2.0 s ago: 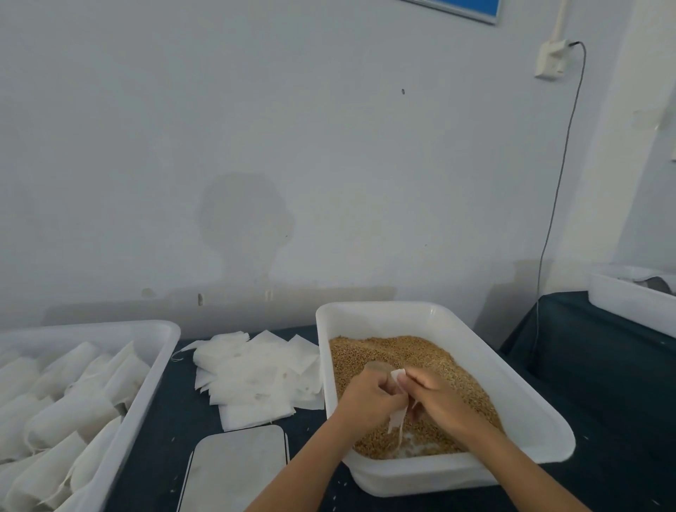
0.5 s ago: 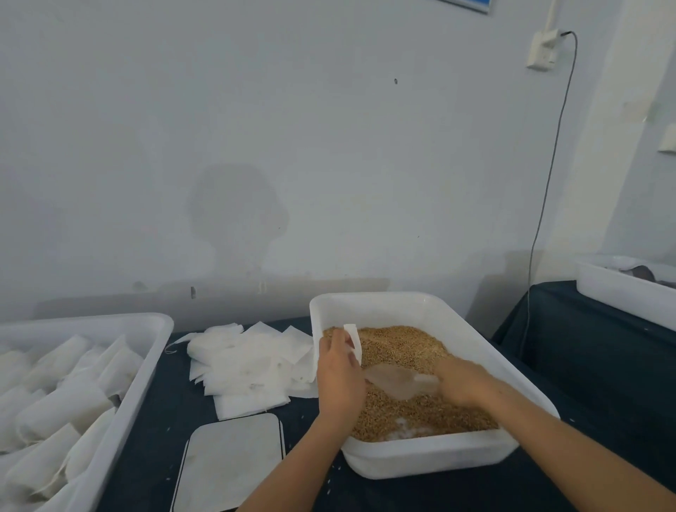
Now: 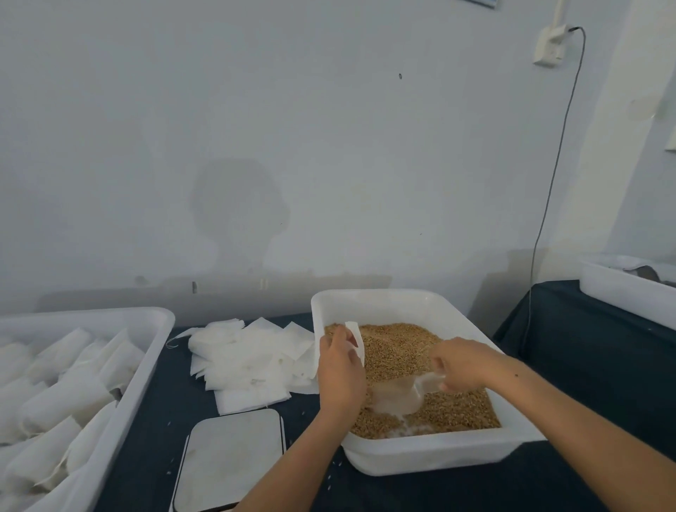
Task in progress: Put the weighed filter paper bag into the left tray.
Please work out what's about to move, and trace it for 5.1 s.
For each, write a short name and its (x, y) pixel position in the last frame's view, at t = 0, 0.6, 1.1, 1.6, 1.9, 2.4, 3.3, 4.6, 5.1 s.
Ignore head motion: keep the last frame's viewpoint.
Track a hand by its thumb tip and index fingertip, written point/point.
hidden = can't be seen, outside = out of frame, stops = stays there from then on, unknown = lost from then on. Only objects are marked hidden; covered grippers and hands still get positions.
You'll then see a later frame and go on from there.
clear plastic scoop: (406, 393) (413, 374) (444, 377) (437, 371) (432, 355) (429, 337) (377, 378) stops
white filter paper bag: (355, 344) (340, 329) (380, 377) (381, 378) (381, 379) (376, 377) (383, 378) (240, 425) (238, 433)
left hand: (344, 345)/(354, 340) (339, 332)/(346, 334) (373, 368)/(371, 365) (380, 365)/(381, 368) (381, 361)/(381, 365) (364, 343)/(365, 352) (362, 337)/(365, 351) (221, 407)/(208, 396) (191, 405)/(184, 392)
right hand: (441, 381)/(440, 377) (442, 384)/(448, 382) (500, 391)/(510, 387) (487, 367)/(492, 362) (473, 338)/(478, 330) (476, 325)/(481, 318) (396, 350)/(384, 354) (264, 393)/(256, 385) (280, 385)/(283, 367)

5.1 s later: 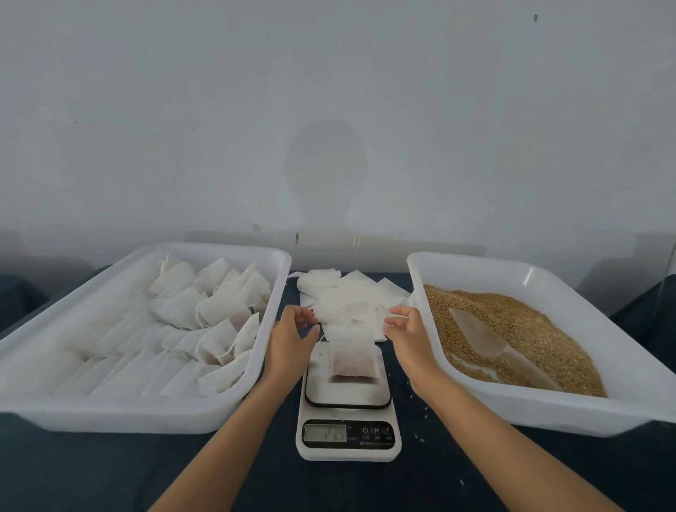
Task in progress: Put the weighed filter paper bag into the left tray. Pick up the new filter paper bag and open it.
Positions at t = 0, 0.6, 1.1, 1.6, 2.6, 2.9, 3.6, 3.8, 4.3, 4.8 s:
white filter paper bag: (352, 355) (352, 355) (344, 328) (242, 284) hidden hidden hidden hidden hidden hidden
white filter paper bag: hidden hidden hidden hidden hidden (378, 293) (387, 237) (425, 248) (487, 311) (493, 331)
left hand: (316, 327)/(310, 316) (334, 335)/(323, 324) (357, 318)/(340, 299) (253, 277)/(236, 273) (275, 260)/(274, 258) (314, 280)/(315, 278) (349, 261)/(349, 261) (426, 248)/(426, 249) (498, 303)/(494, 310) (477, 311)/(481, 315)
right hand: (387, 325)/(389, 310) (382, 334)/(385, 319) (347, 307)/(354, 292) (275, 287)/(251, 285) (358, 281)/(347, 273) (385, 295)/(389, 282) (405, 239)/(410, 241) (448, 254)/(447, 261) (500, 310)/(493, 324) (502, 317)/(503, 330)

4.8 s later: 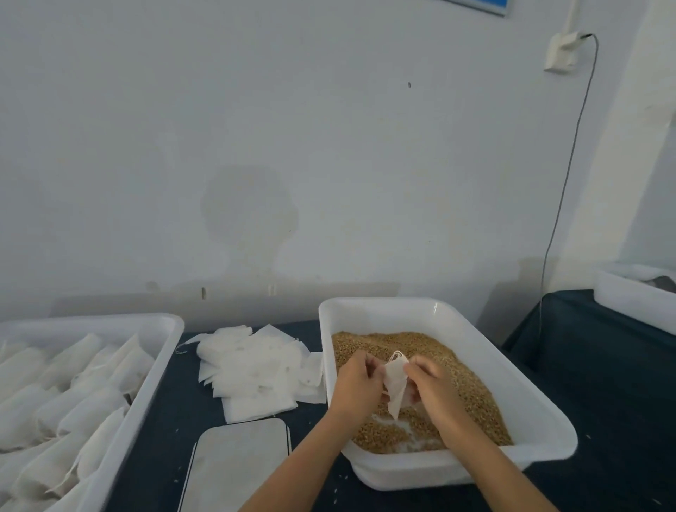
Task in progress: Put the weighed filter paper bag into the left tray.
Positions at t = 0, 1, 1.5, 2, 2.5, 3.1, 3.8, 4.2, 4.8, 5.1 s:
clear plastic scoop: hidden (404, 385) (398, 382) (389, 368) (456, 358) (459, 375) (453, 376) (452, 375) (454, 379) (440, 374)
white filter paper bag: (395, 384) (391, 383) (405, 400) (406, 390) (392, 380) (398, 363) (386, 405) (389, 411) (385, 395) (376, 379)
left hand: (379, 365)/(381, 370) (384, 381)/(381, 399) (400, 394)/(387, 410) (391, 381)/(397, 393) (377, 353)/(385, 354) (389, 364)/(394, 347) (396, 378)/(394, 366) (395, 382)/(394, 369) (372, 365)/(377, 356) (365, 353)/(368, 349)
right hand: (404, 367)/(405, 383) (418, 393)/(428, 398) (406, 378)/(417, 381) (407, 372)/(416, 376) (484, 365)/(490, 367) (487, 379)/(489, 374) (480, 370)/(484, 368) (475, 372)/(478, 368) (479, 385)/(486, 386) (455, 380)/(465, 379)

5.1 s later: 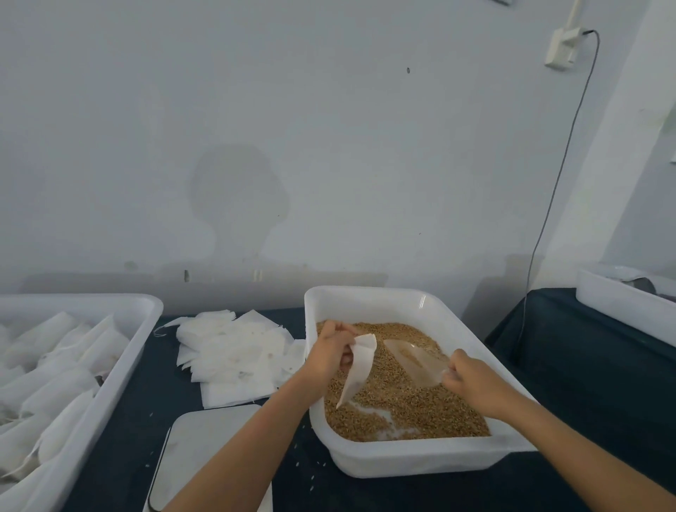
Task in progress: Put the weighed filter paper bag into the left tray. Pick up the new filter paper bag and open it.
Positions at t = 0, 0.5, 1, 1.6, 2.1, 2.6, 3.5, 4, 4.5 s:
clear plastic scoop: (423, 365) (393, 385) (401, 390) stops
white filter paper bag: (358, 367) (338, 346) (297, 358) (218, 423) (217, 424) (217, 424) (188, 352) (65, 354) hidden
left hand: (349, 341)/(352, 337) (330, 329)/(333, 322) (288, 318)/(286, 327) (213, 408)/(211, 403) (184, 392)/(164, 368) (182, 396)/(171, 376) (189, 350)/(185, 340) (62, 356)/(67, 347) (70, 381)/(76, 385)
right hand: (437, 371)/(447, 371) (399, 377)/(406, 365) (300, 344)/(304, 358) (233, 398)/(244, 421) (273, 389)/(259, 380) (280, 389)/(264, 383) (190, 344)/(186, 331) (102, 351)/(76, 348) (81, 393)/(96, 387)

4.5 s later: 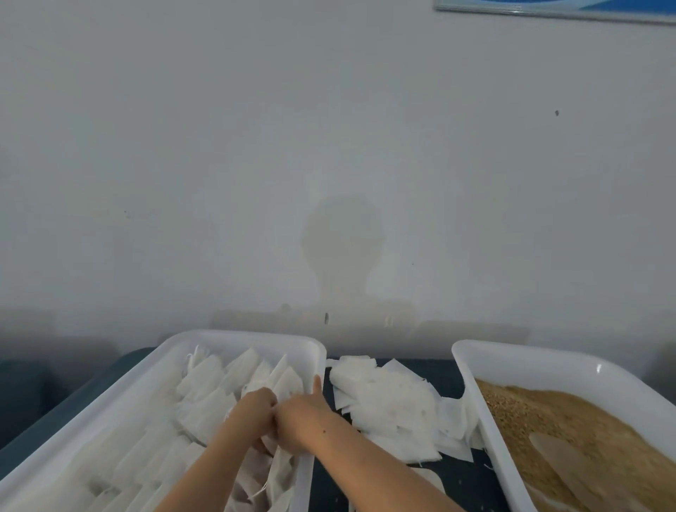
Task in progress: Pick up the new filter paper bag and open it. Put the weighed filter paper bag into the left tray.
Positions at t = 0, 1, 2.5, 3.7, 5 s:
clear plastic scoop: (581, 477) (581, 477) (581, 477) hidden (599, 483)
white filter paper bag: hidden hidden (598, 435) (605, 487) (554, 442)
left hand: (268, 413)/(274, 418) (348, 382)/(349, 376) (557, 415)/(555, 429) (616, 468)/(603, 470) (536, 433)/(549, 421)
right hand: (281, 427)/(286, 423) (430, 407)/(430, 378) (619, 423)/(616, 421) (592, 459)/(606, 480) (660, 497)/(658, 483)

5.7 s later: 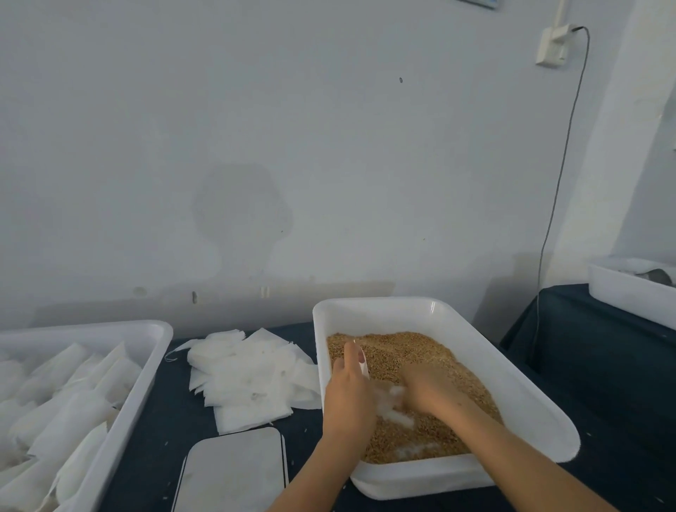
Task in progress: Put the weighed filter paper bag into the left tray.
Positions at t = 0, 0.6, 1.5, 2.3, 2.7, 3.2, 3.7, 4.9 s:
clear plastic scoop: (387, 395) (450, 368) (453, 390) (450, 370) (442, 427) (391, 419) (443, 386) (441, 370)
white filter paper bag: (363, 365) (381, 383) (387, 415) (385, 405) (367, 377) (363, 375) (357, 376) (380, 409)
left hand: (353, 373)/(361, 348) (375, 386)/(381, 377) (394, 391)/(396, 391) (374, 368)/(376, 374) (349, 351)/(358, 361) (346, 352)/(354, 358) (342, 347)/(349, 354) (372, 376)/(373, 367)
right hand: (400, 397)/(403, 396) (491, 388)/(498, 379) (490, 386)/(494, 368) (489, 364)/(496, 346) (478, 420)/(476, 407) (415, 416)/(422, 414) (486, 408)/(491, 396) (470, 353)/(463, 334)

